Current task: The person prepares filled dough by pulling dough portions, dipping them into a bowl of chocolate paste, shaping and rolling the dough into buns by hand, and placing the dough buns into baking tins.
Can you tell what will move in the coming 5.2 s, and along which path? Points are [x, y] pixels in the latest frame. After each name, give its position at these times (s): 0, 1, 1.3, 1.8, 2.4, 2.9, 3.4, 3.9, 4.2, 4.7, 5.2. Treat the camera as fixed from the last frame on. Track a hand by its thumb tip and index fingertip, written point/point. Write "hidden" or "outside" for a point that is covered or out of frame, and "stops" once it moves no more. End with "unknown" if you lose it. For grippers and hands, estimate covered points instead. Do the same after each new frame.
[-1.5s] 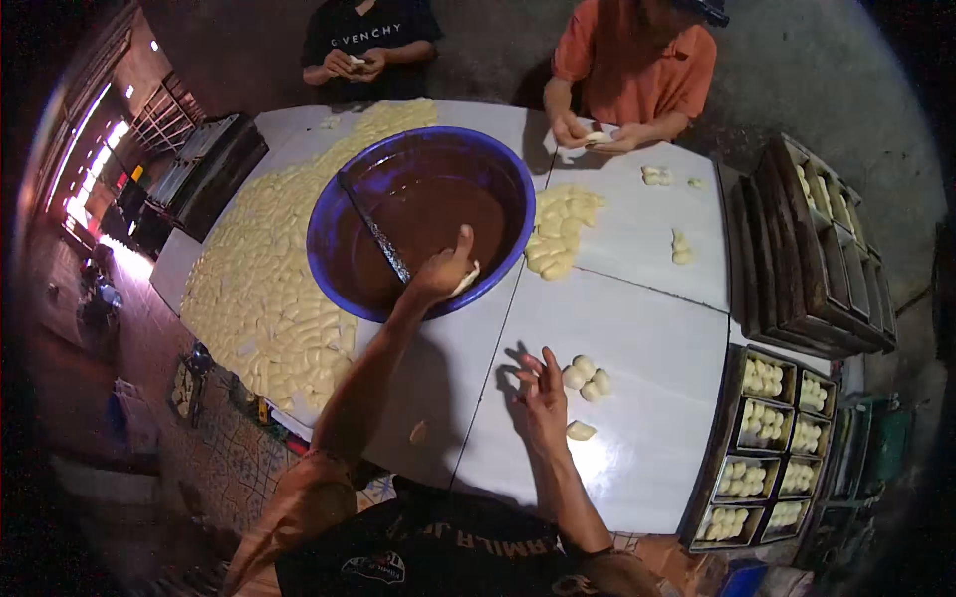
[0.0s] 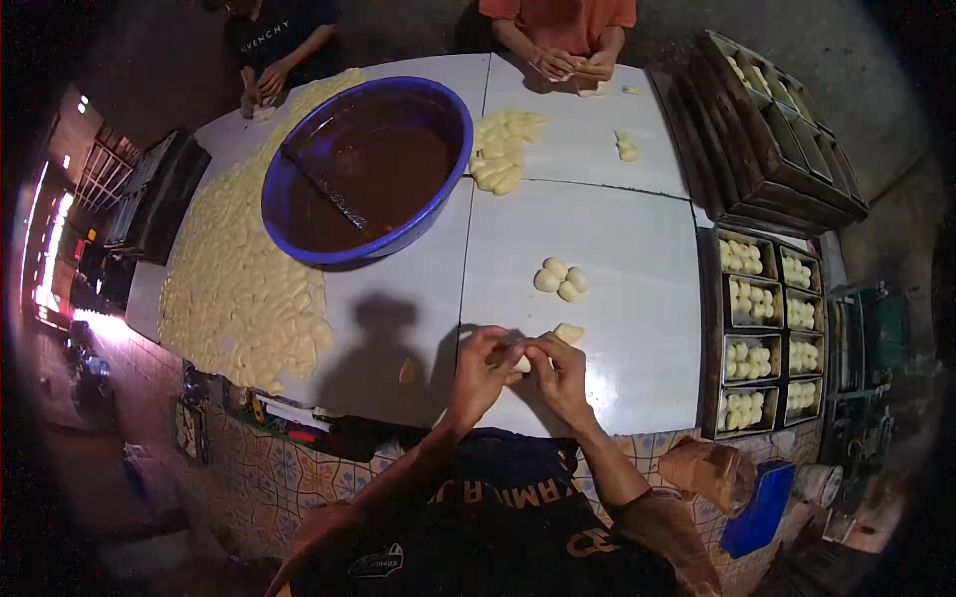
pale dough bun: [520, 361] [589, 305] stops
pale dough bun: hidden hidden [327, 331] [462, 332] [494, 356] [371, 313] [473, 332] [447, 215] [412, 230] [460, 289] [487, 321]
pale dough portion: hidden hidden hidden hidden [568, 338] [600, 321] [603, 334] stops
left hand: [517, 339]/[515, 345] [356, 372]/[317, 373] [347, 376]/[316, 376] [449, 344]/[413, 307] [501, 354]/[504, 349] [355, 314]/[373, 297] [476, 333]/[473, 326] [384, 188]/[440, 193] [423, 182]/[420, 209] [461, 299]/[458, 275] [488, 348]/[501, 330]
right hand: [523, 356]/[519, 334] [392, 322]/[386, 316] [326, 332]/[329, 318] [466, 331]/[476, 319] [572, 353]/[585, 327] [580, 354]/[594, 318] [485, 322]/[478, 314] [492, 286]/[491, 243] [491, 278]/[493, 255] [475, 299]/[473, 285] [517, 340]/[514, 324]

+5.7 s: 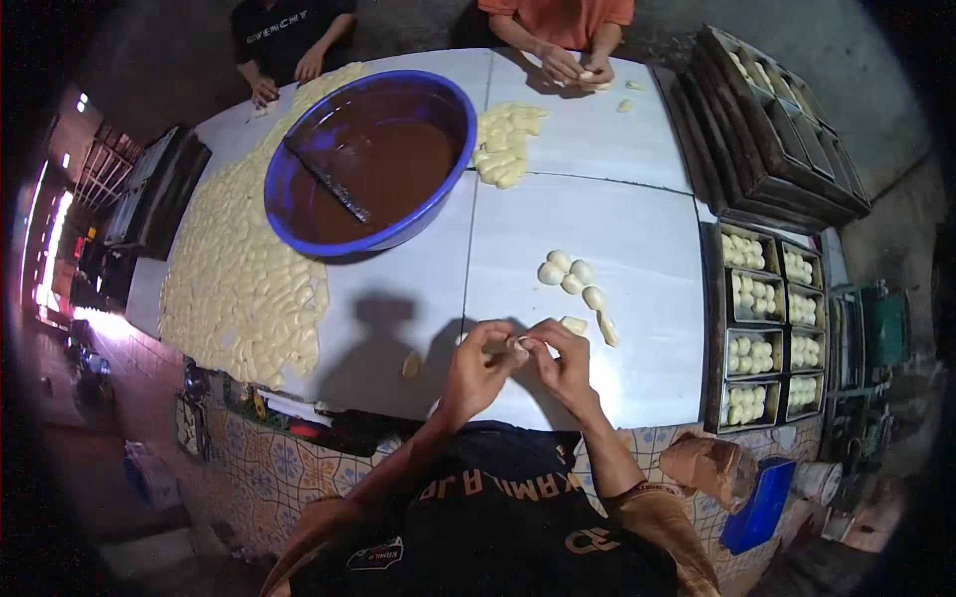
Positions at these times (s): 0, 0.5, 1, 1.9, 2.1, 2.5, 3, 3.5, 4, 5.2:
pale dough bun: [518, 348] [539, 348] [597, 285] stops
pale dough portion: [608, 328] [608, 328] [574, 324] [497, 312] [508, 311] [395, 230] [471, 284] [505, 336] [522, 345] [610, 313]
left hand: [519, 343]/[515, 335] [530, 366]/[531, 318] [485, 339]/[491, 318] [493, 335]/[502, 329] [418, 295]/[503, 291] [413, 179]/[394, 191] [469, 283]/[468, 270] [489, 328]/[500, 311] [523, 344]/[525, 339] [340, 379]/[324, 377]
right hand: [527, 341]/[521, 327] [540, 355]/[532, 327] [608, 298]/[597, 276] [487, 322]/[475, 303] [492, 329]/[476, 280] [500, 303]/[508, 254] [494, 286]/[485, 285] [515, 343]/[507, 329] [533, 342]/[524, 329] [500, 305]/[501, 298]

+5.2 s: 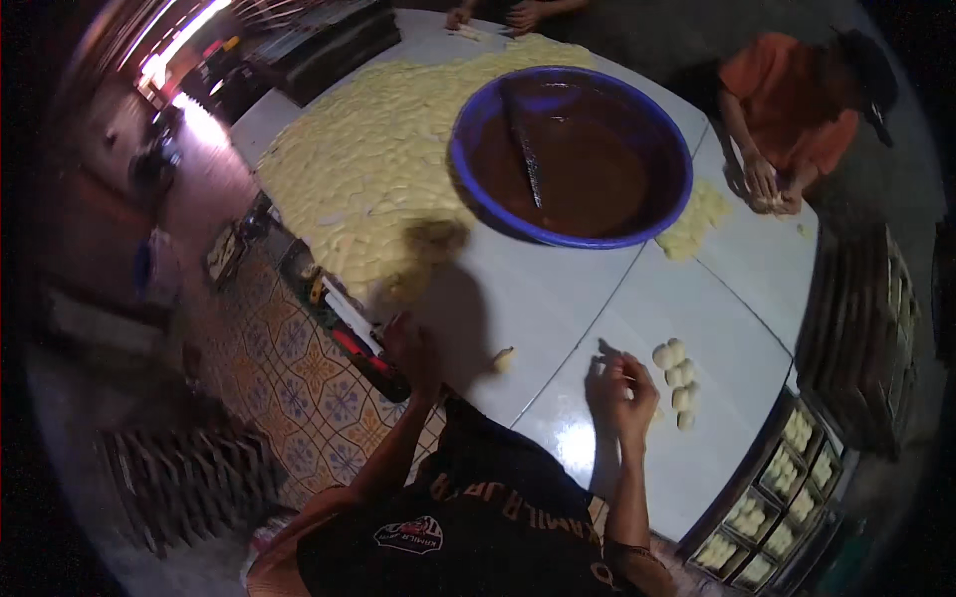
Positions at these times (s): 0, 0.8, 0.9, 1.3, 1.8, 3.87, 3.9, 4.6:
pale dough portion: hidden [551, 323] [574, 340] [590, 373] [565, 432] [613, 391] [618, 387] [615, 247]
left hand: [422, 325]/[408, 313] [446, 318]/[439, 297] [517, 331]/[515, 308] [580, 364]/[592, 337] [589, 403]/[592, 408] [600, 361]/[614, 363] [601, 349]/[621, 358] [620, 216]/[619, 236]
right hand: [617, 361]/[618, 353] [549, 325]/[556, 307] [571, 342]/[583, 317] [606, 379]/[606, 360] [568, 423]/[572, 416] [605, 378]/[600, 354] [606, 378]/[602, 352] [645, 345]/[650, 320]

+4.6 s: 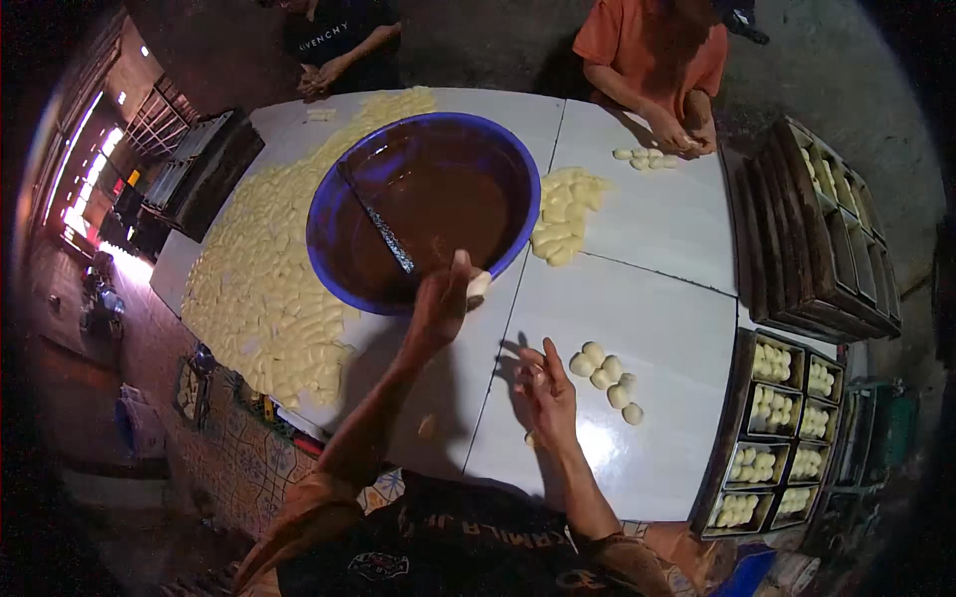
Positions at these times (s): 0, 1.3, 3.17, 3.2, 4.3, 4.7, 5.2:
cluster of round dough buns: [602, 372] [602, 372] [618, 354] [630, 366] [854, 211] [825, 229] [840, 237]
pale dough portion: [476, 285] [523, 441] hidden hidden hidden hidden hidden
left hand: [465, 257]/[482, 270] [523, 429]/[524, 426] [603, 317]/[616, 307] [611, 303]/[626, 301] [627, 453]/[642, 437] [641, 460]/[650, 437] [642, 467]/[652, 437]
right hand: [538, 368]/[543, 337] [530, 439]/[529, 427] [617, 360]/[623, 333] [629, 360]/[636, 333] [845, 214]/[851, 190] [831, 252]/[833, 231] [823, 297]/[822, 276]

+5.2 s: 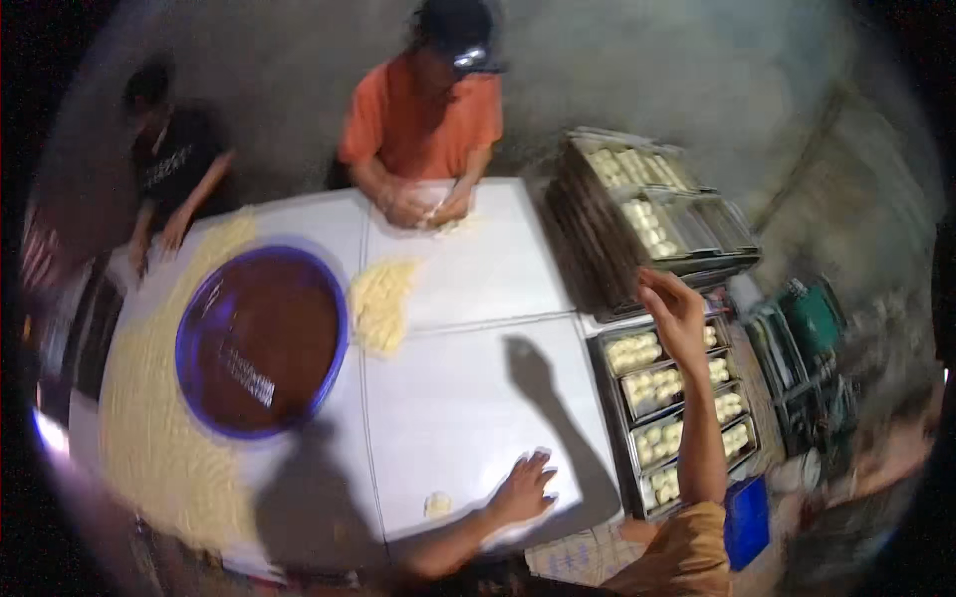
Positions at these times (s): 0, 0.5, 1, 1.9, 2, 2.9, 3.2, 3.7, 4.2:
pale dough lump: hidden hidden hidden hidden [246, 493] [242, 496] [263, 489] [384, 514] [359, 492]
left hand: [556, 492]/[553, 464] [289, 542]/[298, 540] [275, 529]/[260, 539] [280, 530]/[265, 535] [279, 528]/[265, 533] [279, 529]/[262, 529] [280, 533]/[263, 532] [346, 496]/[342, 480] [365, 483]/[366, 477]
right hand: [646, 285]/[640, 268] [371, 516]/[356, 501] [346, 473]/[338, 457] [293, 459]/[297, 450] [252, 476]/[247, 466] [242, 498]/[243, 486] [257, 468]/[255, 463] [389, 511]/[368, 484] [478, 451]/[478, 435]

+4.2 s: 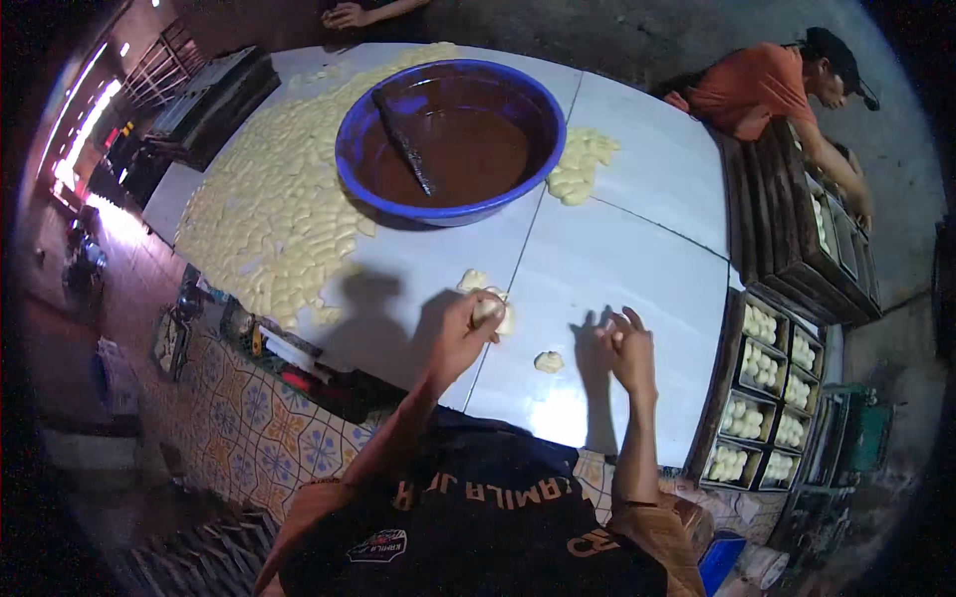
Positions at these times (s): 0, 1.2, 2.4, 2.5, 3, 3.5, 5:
pale dough lump: [490, 312] [514, 362] [460, 342] [461, 341] [530, 327] stops
small dough scrap: hidden hidden [557, 359] [567, 350] [568, 347] [570, 343] hidden
left hand: [500, 306]/[501, 302] [502, 343]/[516, 340] [443, 325]/[459, 321] [427, 315]/[474, 323] [517, 334]/[517, 307] [496, 309]/[509, 292] [517, 314]/[508, 270]
right hand: [607, 330]/[613, 315] [523, 357]/[523, 342] [565, 354]/[558, 355] [573, 351]/[581, 337] [528, 327]/[530, 307] [504, 320]/[509, 279] [534, 334]/[534, 325]

